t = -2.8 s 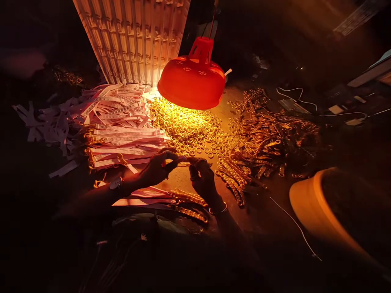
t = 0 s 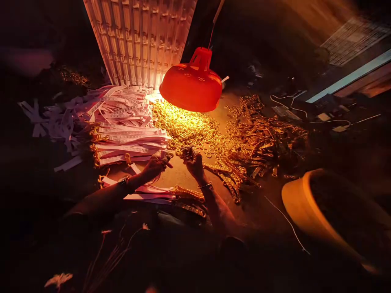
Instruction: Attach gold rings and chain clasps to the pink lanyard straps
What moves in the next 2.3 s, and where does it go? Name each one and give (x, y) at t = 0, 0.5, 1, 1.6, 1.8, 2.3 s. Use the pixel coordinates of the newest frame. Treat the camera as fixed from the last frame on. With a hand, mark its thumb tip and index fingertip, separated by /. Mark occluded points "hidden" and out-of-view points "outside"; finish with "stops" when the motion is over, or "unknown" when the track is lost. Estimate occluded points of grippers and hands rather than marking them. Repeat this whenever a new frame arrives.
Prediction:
gold chain piece: (166, 157) (172, 163) (173, 158) (172, 158) (174, 159) (174, 162)
small gold ring: (185, 153) (175, 161) (174, 157) (178, 151) (174, 159) (174, 161)
right hand: (184, 149)/(183, 158) (177, 157)/(175, 163) (174, 158)/(175, 161) (185, 147)/(185, 151) (178, 154)/(177, 160) (174, 156)/(176, 162)

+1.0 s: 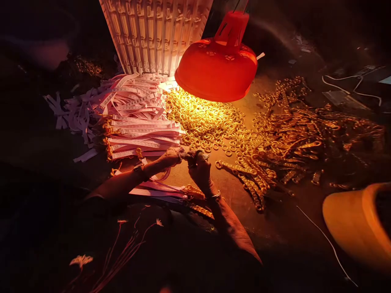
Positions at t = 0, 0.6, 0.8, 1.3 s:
right hand: (188, 156)/(188, 159) (201, 145)/(202, 149) (193, 153)/(192, 158) (188, 154)/(190, 161)

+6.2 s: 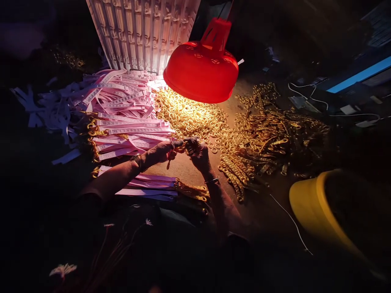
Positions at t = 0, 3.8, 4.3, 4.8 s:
small gold ring: hidden hidden (182, 141) (173, 153)
left hand: (184, 143)/(181, 146) (176, 153)/(172, 156) (175, 148)/(173, 149) (178, 153)/(176, 156)
right hand: (185, 143)/(183, 145) (185, 100)/(187, 98) (183, 143)/(178, 143) (171, 156)/(169, 152)

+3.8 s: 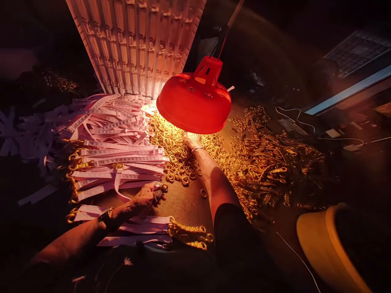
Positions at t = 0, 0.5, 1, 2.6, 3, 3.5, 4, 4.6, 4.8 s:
pink lanyard strap with gold clasp: (118, 186) (116, 188) (118, 189) (115, 185) (117, 185) (120, 186) (114, 189) (106, 216) (108, 218)
gold chain piece: (159, 194) (159, 189) (165, 194) (185, 196) (179, 212) (174, 199) (169, 188) (163, 238) (159, 243)
small gold ring: hidden (176, 173) (166, 189) (181, 185) (168, 184) (169, 186) (168, 184) (159, 237) hidden
left hand: (168, 190)/(165, 189) (167, 185)/(165, 183) (171, 192)/(168, 193) (169, 175)/(170, 185) (169, 180)/(164, 183) (170, 186)/(165, 187) (172, 186)/(165, 190) (160, 252)/(155, 252) (161, 254)/(153, 248)
right hand: (179, 126)/(180, 123) (176, 177)/(171, 175) (163, 192)/(161, 187) (185, 172)/(186, 173) (172, 179)/(173, 185) unknown

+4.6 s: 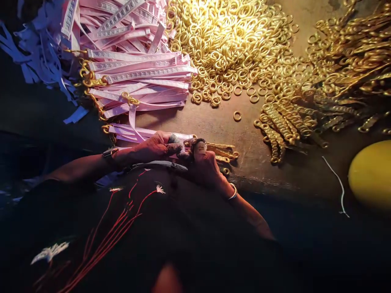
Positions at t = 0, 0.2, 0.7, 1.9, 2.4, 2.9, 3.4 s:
pink lanyard strap with gold clasp: (134, 129) (136, 131) (152, 132) (156, 145) stops
gold chain piece: (191, 146) (187, 151) (199, 147) (216, 148) stops
gold chain piece: hidden hidden hidden hidden hidden (361, 124) (166, 126)
left hand: (189, 151)/(183, 153) (190, 154)/(181, 152) (171, 130)/(166, 132) unknown
right hand: (179, 150)/(188, 150) (176, 153)/(184, 153) (198, 127)/(199, 138) unknown

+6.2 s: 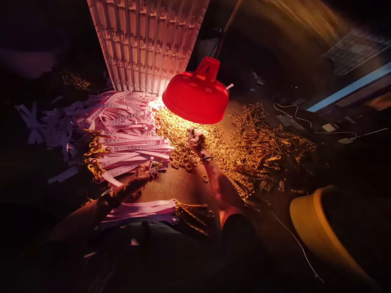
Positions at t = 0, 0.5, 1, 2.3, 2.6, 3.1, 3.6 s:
gold chain piece: hidden (160, 169) (166, 168) (168, 170) (169, 171) (177, 170) (173, 168)
small gold ring: hidden (169, 166) (168, 165) (168, 168) (169, 169) (184, 160) (172, 165)

